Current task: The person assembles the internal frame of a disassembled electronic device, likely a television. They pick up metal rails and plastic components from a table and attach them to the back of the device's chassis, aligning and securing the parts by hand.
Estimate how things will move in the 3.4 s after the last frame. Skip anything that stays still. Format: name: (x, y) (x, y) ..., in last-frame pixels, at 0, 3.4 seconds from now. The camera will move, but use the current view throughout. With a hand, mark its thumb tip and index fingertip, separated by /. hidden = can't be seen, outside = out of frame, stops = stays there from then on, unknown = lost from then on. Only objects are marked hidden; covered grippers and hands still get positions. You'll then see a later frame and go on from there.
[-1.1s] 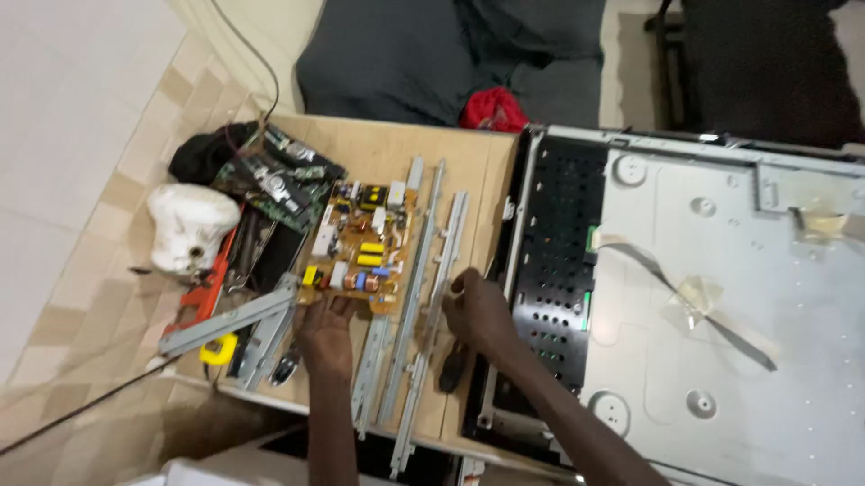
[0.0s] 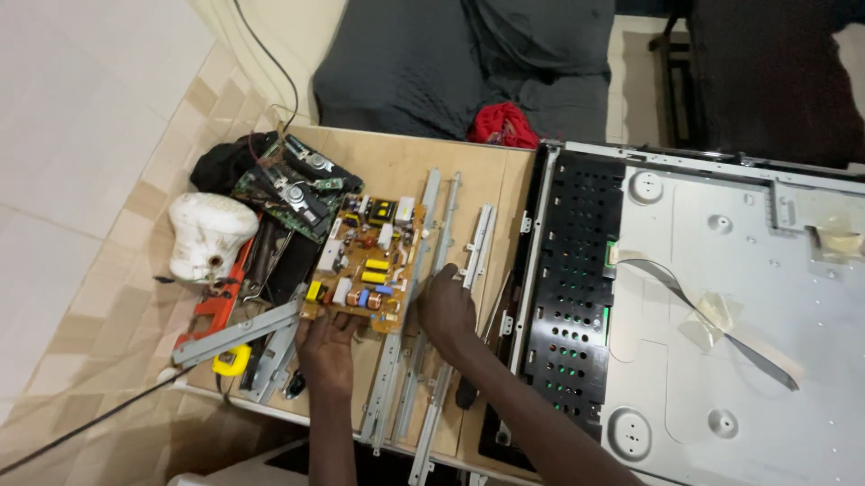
brown power supply circuit board: (365, 259) (416, 267)
long narrow metal rail: (428, 305) outside
left hand: (325, 316)/(318, 300) (347, 329)/(359, 319)
right hand: (425, 302)/(450, 280) outside

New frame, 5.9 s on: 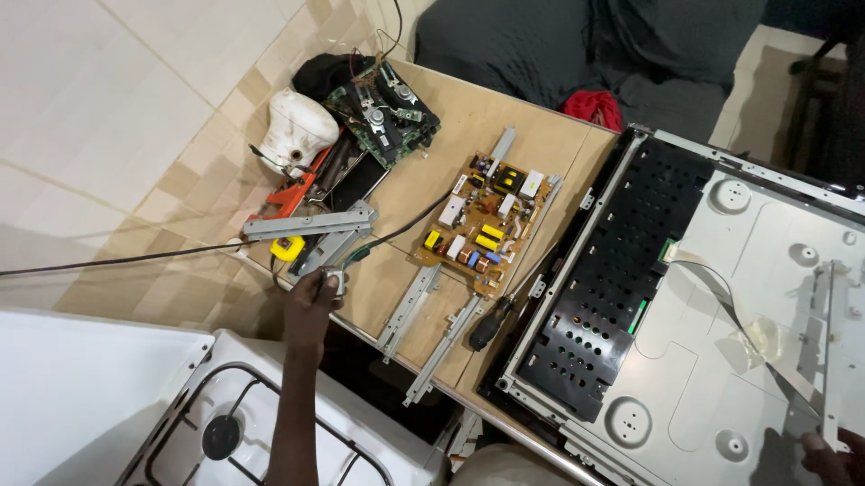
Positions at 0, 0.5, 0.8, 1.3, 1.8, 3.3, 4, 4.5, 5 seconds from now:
long narrow metal rail: hidden (830, 393) (804, 405) (795, 417) (799, 378) stops
power inlet socket with black cable: (334, 282) (333, 276) (340, 244) (359, 168) (352, 100) outside (778, 327) outside outside
left hand: (335, 277)/(332, 269) (327, 272)/(337, 261) (347, 258)/(338, 231) (362, 183)/(354, 148) (353, 113)/(341, 86) outside (764, 349)/(783, 316) outside outside

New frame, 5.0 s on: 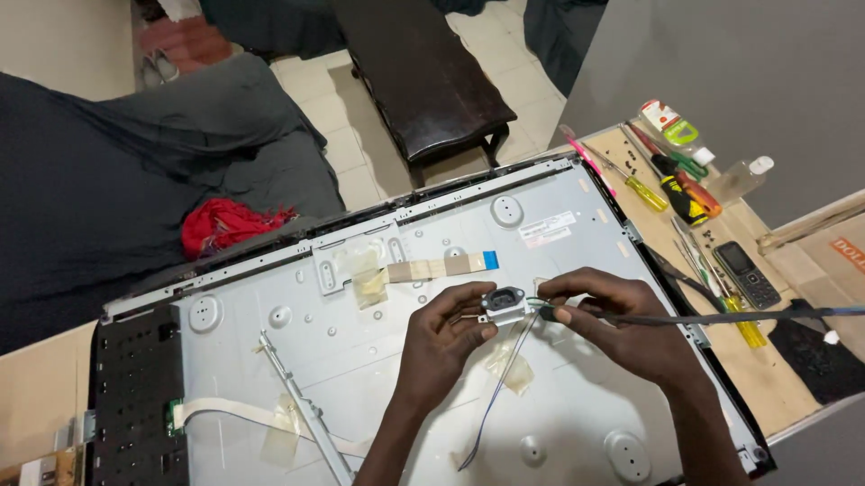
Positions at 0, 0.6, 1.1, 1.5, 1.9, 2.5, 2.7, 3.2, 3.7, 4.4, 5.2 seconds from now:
power inlet socket with black cable: (506, 304) (522, 322) (515, 324) (530, 331) (543, 343) (525, 345) (445, 398) outside outside outside outside
flat ribbon cable with blue tip: (441, 267) (441, 267) (441, 267) (441, 267) (458, 296) (437, 267) (437, 267) hidden hidden hidden hidden
left hand: (498, 330)/(493, 289) (506, 336)/(500, 289) (498, 347)/(500, 310) (457, 318)/(461, 274) (413, 308)/(441, 279) (417, 369)/(433, 321) (396, 466)/(406, 399) outside outside outside outside
right hand: (557, 315)/(544, 297) (560, 318)/(545, 303) (540, 347)/(529, 308) (539, 342)/(532, 318) (554, 356)/(549, 334) (527, 364)/(528, 342) (455, 418)/(456, 385) outside outside outside outside/(17, 459)

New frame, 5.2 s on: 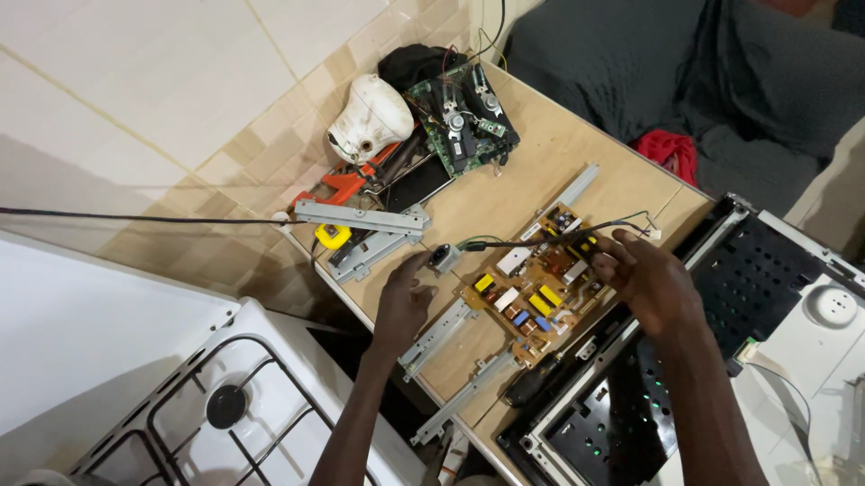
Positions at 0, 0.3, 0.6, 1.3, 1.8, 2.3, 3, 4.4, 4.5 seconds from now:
short slotted metal bracket: (359, 217) (359, 217) (355, 216) (364, 219) (514, 361) (623, 402) (684, 446) (703, 483) (707, 477)
wide metal bracket with tabs: (380, 244) (380, 244) (380, 244) (380, 244) (380, 244) (384, 237) (396, 231) hidden (393, 208)
left hand: (436, 283)/(426, 249) (374, 268)/(373, 238) (372, 242)/(377, 205) (383, 225)/(395, 203) (518, 366)/(548, 351) (394, 250)/(393, 226) (390, 245)/(387, 226) unknown
right hand: (623, 235)/(611, 231) (673, 290)/(648, 266) (726, 334)/(695, 309) (777, 402)/(744, 375) (620, 410)/(602, 373) (693, 444)/(680, 450) outside outside outside

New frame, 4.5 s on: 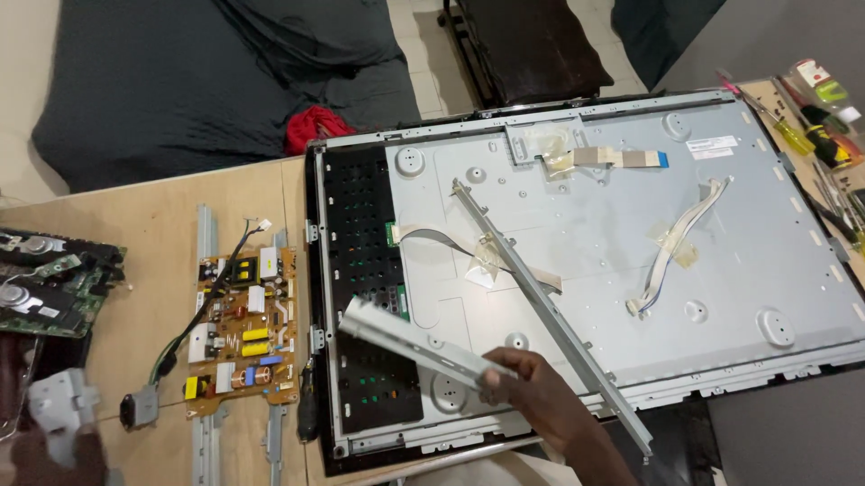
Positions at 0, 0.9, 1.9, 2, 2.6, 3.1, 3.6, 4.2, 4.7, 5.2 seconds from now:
short slotted metal bracket: (426, 348) (759, 306) outside (822, 330) outside (698, 274) (627, 286) (592, 292) (554, 325) (607, 303)
wide metal bracket with tabs: (62, 421) (54, 459) (421, 340) (466, 340) (637, 331) (654, 308) (651, 275) (585, 304) (565, 305) (600, 287)
left hand: (94, 431)/(50, 433) (76, 452)/(60, 460) (439, 373)/(438, 343) (470, 365)/(481, 340) (663, 336)/(636, 322) (669, 293)/(624, 285) (664, 276)/(631, 265) (598, 298)/(570, 284) (574, 311)/(531, 288) (594, 283)/(578, 265)
right hand: (484, 377)/(472, 377) (714, 362)/(701, 349) outside outside outside (742, 311)/(717, 309) (664, 331)/(657, 312) (630, 335)/(621, 315) (600, 371)/(577, 338) (661, 308)/(618, 315)

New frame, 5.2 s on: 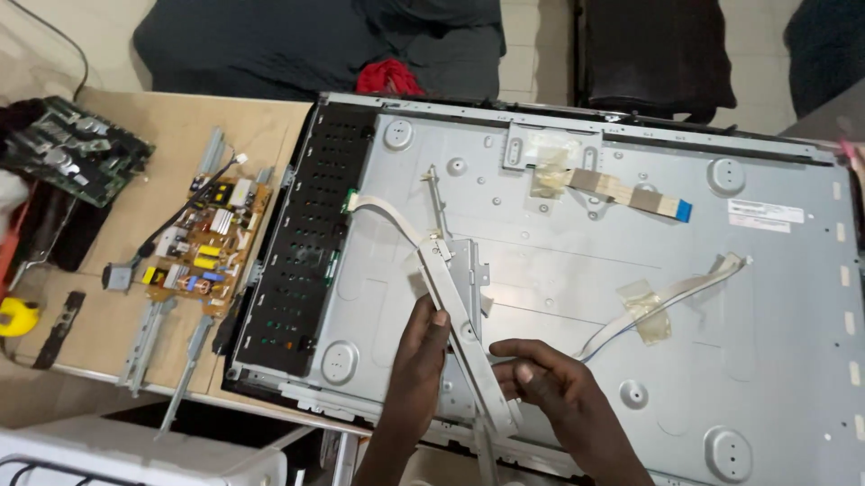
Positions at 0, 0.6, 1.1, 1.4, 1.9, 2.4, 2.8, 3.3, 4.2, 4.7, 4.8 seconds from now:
long narrow metal rail: (457, 311) (457, 311) (457, 311) (457, 304) (562, 275) (745, 306) (736, 312) (652, 297) (636, 299) stops
short slotted metal bracket: (468, 337) (556, 310) (400, 345) (380, 340) (379, 316) (388, 302) (385, 298) (381, 293) stops
wide metal bracket with tabs: (462, 317) (482, 326) (417, 325) (396, 324) (400, 308) (404, 299) (401, 294) stops
left hand: (446, 310)/(462, 287) (468, 318)/(470, 285) (414, 322)/(402, 301) (394, 316)/(375, 290) (405, 308)/(376, 286) (407, 308)/(377, 278) (401, 310)/(371, 282) stops
right hand: (519, 365)/(491, 355) (575, 366)/(572, 332) (441, 390)/(436, 366) (459, 378)/(475, 364) (557, 352)/(572, 330) (728, 368)/(751, 353) (719, 375)/(740, 353) (643, 355)/(664, 326) (623, 348)/(642, 326) (622, 349)/(642, 327) (635, 353)/(651, 333)

